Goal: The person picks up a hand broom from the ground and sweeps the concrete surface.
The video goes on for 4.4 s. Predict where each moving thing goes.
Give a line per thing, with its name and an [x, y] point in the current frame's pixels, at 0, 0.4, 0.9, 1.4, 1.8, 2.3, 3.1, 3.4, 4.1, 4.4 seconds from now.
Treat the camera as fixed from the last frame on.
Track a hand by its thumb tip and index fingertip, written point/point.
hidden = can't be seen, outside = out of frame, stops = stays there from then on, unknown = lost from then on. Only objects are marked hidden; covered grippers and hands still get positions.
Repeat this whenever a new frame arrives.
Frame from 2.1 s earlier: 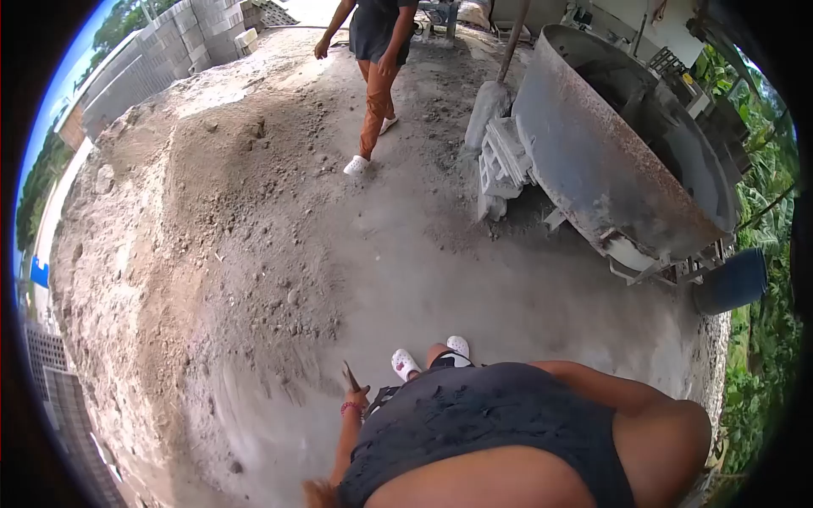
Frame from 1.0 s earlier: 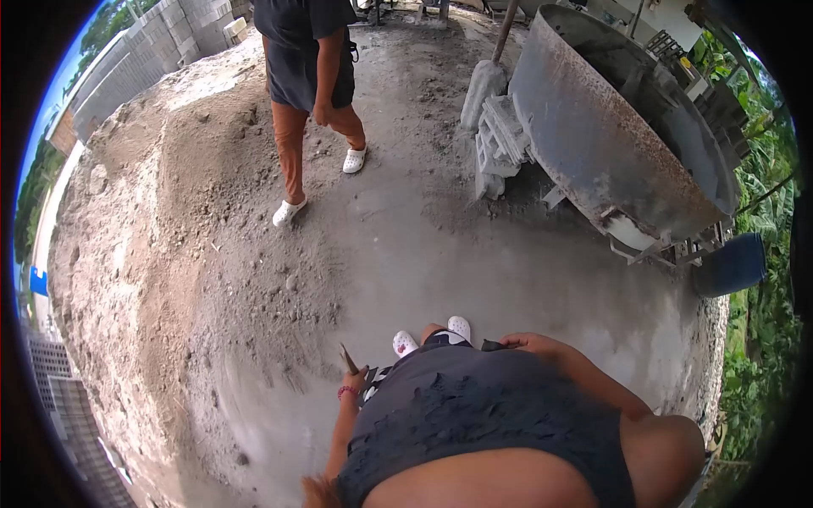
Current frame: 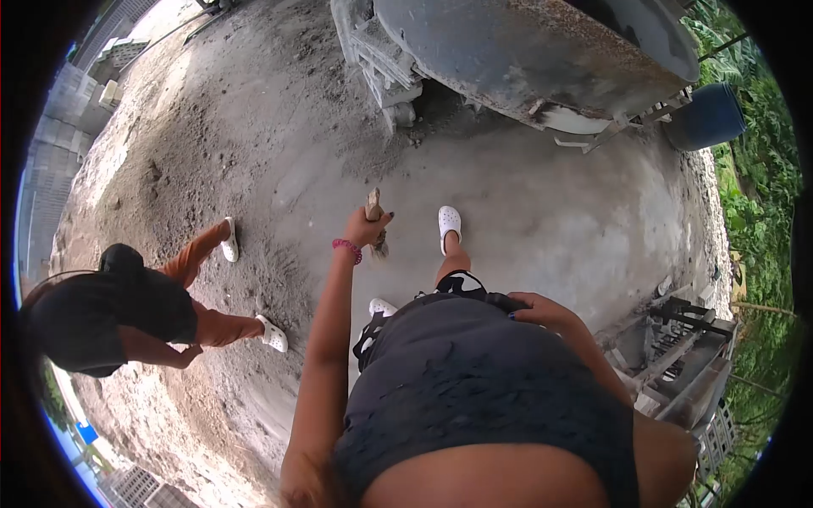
stick broom with wooden handle: [376, 229] [438, 150] [455, 116] stops
small black device with strap: [506, 302] [570, 217] [582, 224] [592, 206] [600, 211] [598, 228] [566, 200] [569, 197] hidden hidden
left hand: [388, 215]/[380, 221] [471, 126]/[458, 127] [476, 92]/[454, 89] [530, 172]/[533, 176] [546, 199]/[543, 203] [541, 203]/[538, 198] [562, 187]/[561, 184] [566, 191]/[569, 188] [546, 171]/[539, 169] [469, 121]/[470, 130]
right hand: [513, 316]/[501, 307] [580, 225]/[566, 225] [592, 234]/[581, 230] [602, 216]/[586, 210] [614, 228]/[597, 208] [615, 247]/[600, 238] [581, 219]/[575, 215] [580, 216]/[579, 229] [553, 173]/[555, 183] [526, 94]/[526, 94]

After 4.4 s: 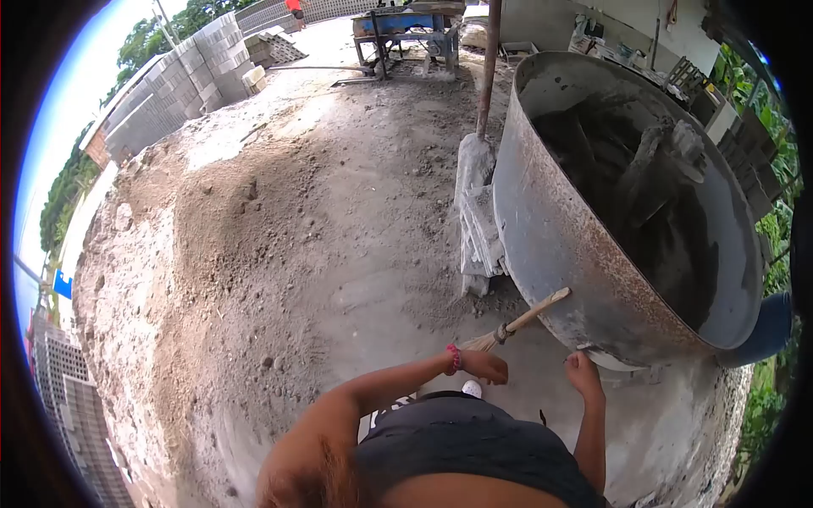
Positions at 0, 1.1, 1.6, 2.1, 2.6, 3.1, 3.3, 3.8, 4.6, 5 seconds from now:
stick broom with wooden handle: [509, 328] [459, 348] [300, 375] [325, 480] [255, 377] [298, 443] [256, 373] [279, 411] [268, 352] [274, 376]
left hand: [500, 380]/[499, 382] [380, 452]/[385, 453] [327, 467]/[332, 466] [381, 469]/[388, 467] [304, 455]/[306, 452] [344, 460]/[350, 458] [311, 458]/[315, 455] [344, 453]/[349, 453] [349, 464]/[353, 463] [390, 474]/[394, 471]
right hand: [564, 365]/[567, 362] [481, 341]/[483, 339] [301, 385]/[302, 381] [302, 466]/[302, 462] [244, 381]/[246, 378] [279, 433]/[280, 431] [246, 373]/[247, 372] [262, 402]/[264, 403] [264, 362]/[264, 359] [252, 388]/[252, 388]

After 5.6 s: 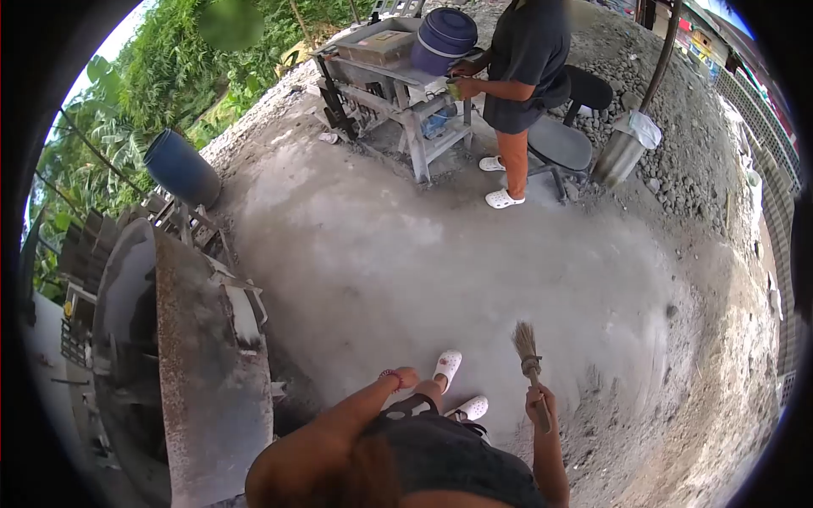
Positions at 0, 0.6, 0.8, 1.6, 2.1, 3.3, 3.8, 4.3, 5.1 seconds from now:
stick broom with wooden handle: [532, 372] [466, 295] [431, 243] [348, 135] [325, 118] [274, 96] [268, 104] [260, 99] [248, 103]
left hand: [416, 380]/[411, 381] [354, 348]/[355, 354] [346, 321]/[347, 328] [305, 233]/[307, 239] [269, 155]/[270, 159] [233, 131]/[235, 133] [224, 137]/[224, 140] [230, 122]/[231, 125] [225, 126]/[225, 128]
right hand: [539, 386]/[537, 389] [474, 280]/[471, 282] [439, 233]/[436, 236] [350, 132]/[351, 134] [323, 116]/[325, 117] [273, 98]/[274, 98] [261, 108]/[261, 107] [254, 104]/[254, 103] [243, 105]/[244, 105]

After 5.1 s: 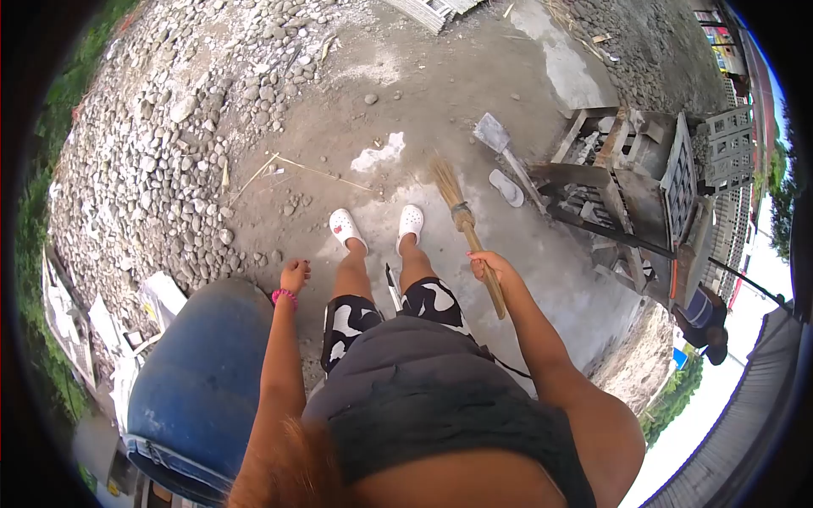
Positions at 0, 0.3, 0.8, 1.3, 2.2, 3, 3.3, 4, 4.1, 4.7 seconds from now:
stick broom with wooden handle: [466, 225] [416, 194] [445, 187] [423, 121] [520, 96] [449, 77] [375, 88] [442, 252] [467, 282] hidden
left hand: [306, 261]/[309, 262] [316, 278]/[319, 280] [295, 217]/[300, 219] [321, 282]/[322, 286] [377, 227]/[373, 235] [369, 252]/[368, 255] [383, 270]/[386, 270] [448, 317]/[446, 311] [479, 343]/[474, 335] [695, 389]/[696, 382]
right hand: [472, 256]/[475, 254] [400, 207]/[409, 210] [459, 230]/[452, 227] [401, 144]/[404, 146] [511, 120]/[515, 120] [435, 101]/[438, 101] [418, 117]/[419, 111] [465, 219]/[457, 210] [474, 251]/[469, 241] [465, 313]/[462, 310]

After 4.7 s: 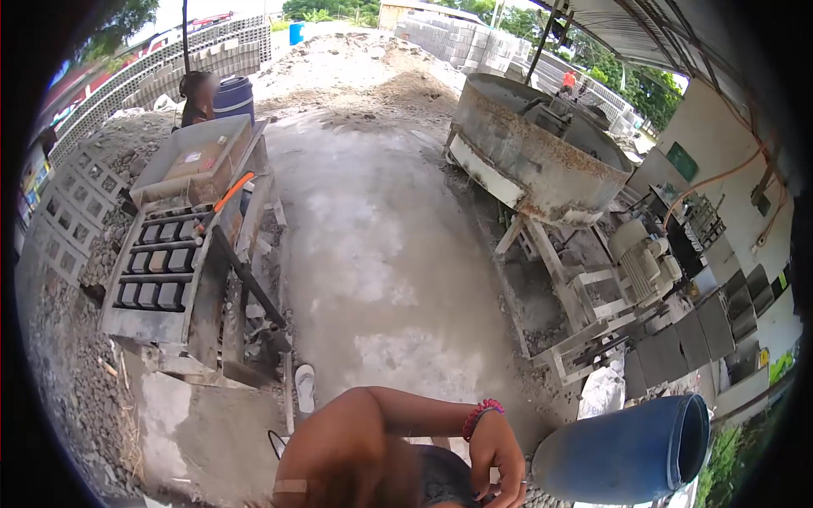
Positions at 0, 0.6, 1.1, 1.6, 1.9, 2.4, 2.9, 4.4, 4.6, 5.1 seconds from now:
stick broom with wooden handle: hidden hidden [454, 487] [452, 485] [457, 484] [461, 449] outside outside outside outside
left hand: [483, 505]/outside outside outside outside outside [466, 381]/[463, 386] [409, 451]/[404, 453] outside outside outside
right hand: [465, 446]/[465, 449] [459, 482]/[460, 484] outside outside outside [448, 474]/[451, 463] outside outside outside outside

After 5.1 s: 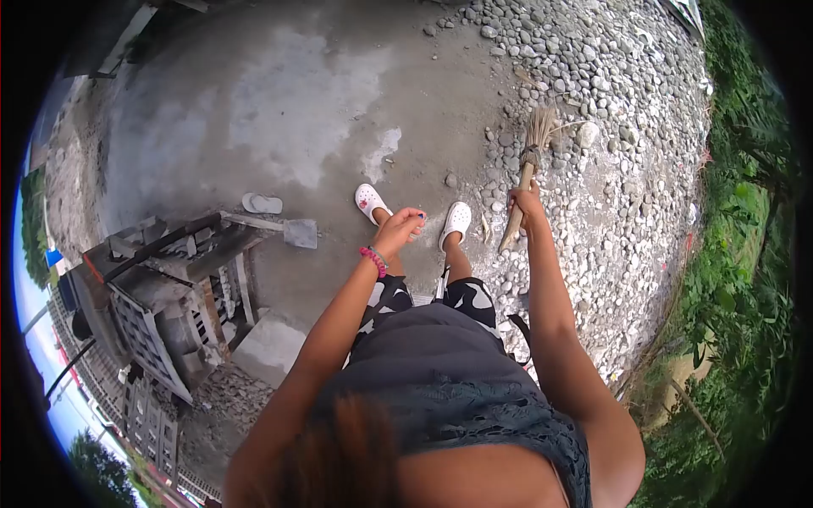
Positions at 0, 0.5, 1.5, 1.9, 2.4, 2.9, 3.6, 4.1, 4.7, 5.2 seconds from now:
stick broom with wooden handle: [527, 169] [350, 212] [305, 157] [441, 140] [322, 151] [495, 212] [381, 263] [475, 299] [431, 294] [537, 332]
left hand: [419, 216]/[422, 215] [363, 213]/[369, 215] [324, 166]/[335, 167] [457, 175]/[453, 167] [349, 179]/[352, 184] [510, 245]/[509, 247] [417, 275]/[423, 279] [475, 326]/[475, 324] [453, 314]/[454, 318] [520, 339]/[513, 347]
right hand: [510, 193]/[527, 178] [359, 229]/[355, 223] [329, 183]/[324, 169] [429, 184]/[439, 170] [334, 211]/[346, 187] [497, 265]/[502, 251] [415, 305]/[413, 287] [436, 338]/[440, 335] [440, 350]/[448, 336] [491, 361]/[492, 352]

